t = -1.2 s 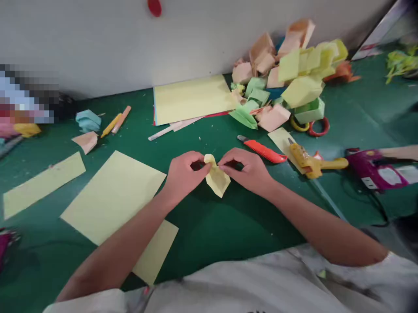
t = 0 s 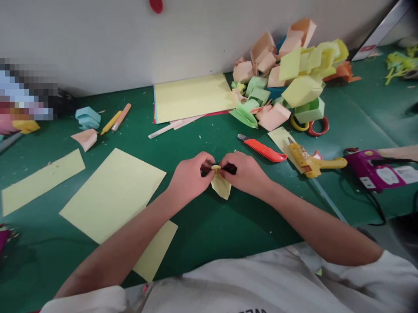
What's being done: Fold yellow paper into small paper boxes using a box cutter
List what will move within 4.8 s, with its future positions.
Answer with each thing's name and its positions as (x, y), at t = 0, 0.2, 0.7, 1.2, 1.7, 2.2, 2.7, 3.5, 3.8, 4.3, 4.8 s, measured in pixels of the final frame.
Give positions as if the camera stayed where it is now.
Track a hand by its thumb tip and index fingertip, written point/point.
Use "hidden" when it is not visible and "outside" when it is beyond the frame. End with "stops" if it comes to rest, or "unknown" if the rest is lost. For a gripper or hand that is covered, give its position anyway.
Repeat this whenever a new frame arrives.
left hand: (213, 171)/(214, 167) (215, 174)/(213, 174) (213, 173)/(209, 177) (212, 169)/(210, 172) (213, 170)/(212, 173) (213, 171)/(215, 176) (211, 169)/(217, 171) (217, 172)/(218, 170) (215, 171)/(217, 172) (214, 172)/(215, 178) (211, 172)/(212, 180)

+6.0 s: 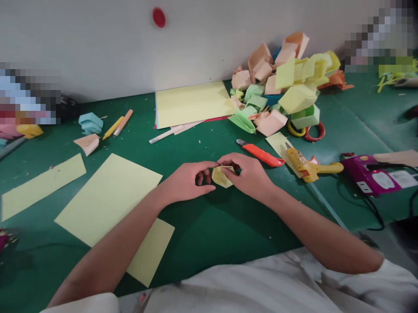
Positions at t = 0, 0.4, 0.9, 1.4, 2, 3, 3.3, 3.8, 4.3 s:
small yellow folded paper box: (222, 177) (220, 175) (217, 157) (219, 162) (215, 166) (215, 163) (208, 167) (214, 173) (215, 173)
left hand: (215, 187)/(221, 170) (214, 179)/(218, 172) (210, 167)/(207, 156) (211, 169)/(211, 164) (207, 170)/(206, 172) (222, 175)/(216, 169) (213, 172)/(206, 175) (219, 174)/(212, 179) (218, 173)/(211, 178)
right hand: (225, 169)/(218, 165) (223, 169)/(221, 169) (219, 169)/(219, 151) (217, 168)/(214, 165) (214, 175)/(210, 156) (223, 163)/(224, 165) (219, 169)/(218, 167) (221, 173)/(215, 155) (222, 172)/(216, 155)

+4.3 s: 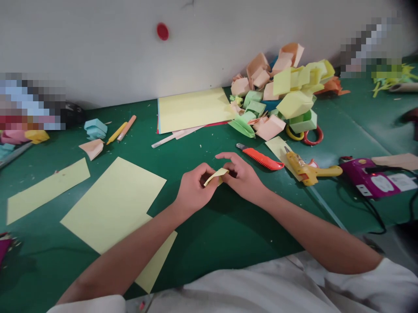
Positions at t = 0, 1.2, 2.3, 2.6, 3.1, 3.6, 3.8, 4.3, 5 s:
left hand: (219, 176)/(213, 182) (208, 172)/(204, 182) (208, 169)/(200, 176) (211, 171)/(208, 177) (213, 177)/(211, 180) (214, 179)/(218, 166) (211, 180)/(218, 164) (213, 173)/(213, 167) (216, 174)/(218, 172)
right hand: (223, 176)/(217, 159) (223, 172)/(218, 165) (220, 178)/(216, 179) (221, 177)/(214, 180) (218, 177)/(220, 178) stops

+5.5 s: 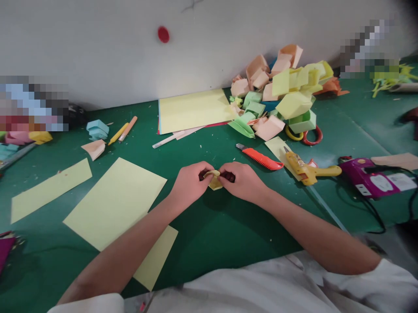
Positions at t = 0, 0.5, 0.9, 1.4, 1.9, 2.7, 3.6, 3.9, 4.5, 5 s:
small yellow folded paper box: (215, 180) (215, 181) (218, 177) (218, 176) (220, 174) (219, 177) (220, 174) stops
right hand: (222, 178)/(223, 180) (223, 180)/(225, 182) (224, 175)/(228, 179) (223, 175)/(229, 178) (224, 174)/(229, 177) (223, 179)/(224, 179) (223, 174)/(220, 169) (225, 172)/(224, 171) (226, 171)/(227, 176) (227, 171)/(226, 175)

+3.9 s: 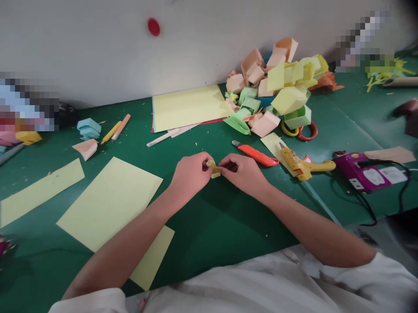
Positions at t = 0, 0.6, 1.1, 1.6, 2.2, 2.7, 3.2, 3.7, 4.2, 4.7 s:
left hand: (209, 167)/(212, 166) (213, 168)/(213, 169) (214, 169)/(213, 170) (212, 168)/(213, 170) (214, 169)/(214, 170) (214, 172)/(217, 174) (218, 173)/(214, 174) (214, 171)/(214, 174) (216, 164)/(222, 162) (215, 163)/(218, 166)

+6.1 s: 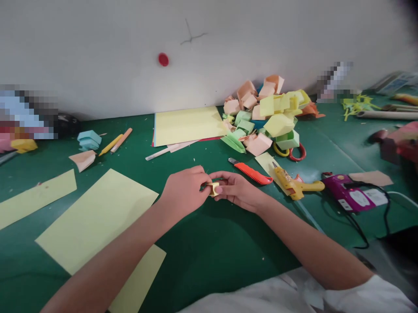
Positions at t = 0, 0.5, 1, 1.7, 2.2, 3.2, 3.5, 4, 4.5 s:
small yellow folded paper box: (214, 189) (224, 188) (220, 183) (216, 183) (215, 179) (206, 182) (208, 182) (203, 175) (164, 166)
left hand: (207, 183)/(208, 188) (220, 198)/(226, 177) (213, 188)/(216, 180) (212, 189)/(217, 180) (217, 185)/(223, 174) (202, 183)/(200, 186) (205, 184)/(206, 187) (198, 176)/(204, 173) (165, 166)/(164, 161)
right hand: (215, 190)/(209, 179) (230, 189)/(214, 176) (230, 185)/(214, 168) (222, 181)/(223, 185) (222, 182)/(222, 177) (211, 190)/(211, 175) (212, 188)/(211, 174) (216, 179)/(209, 169) (214, 184)/(208, 179)

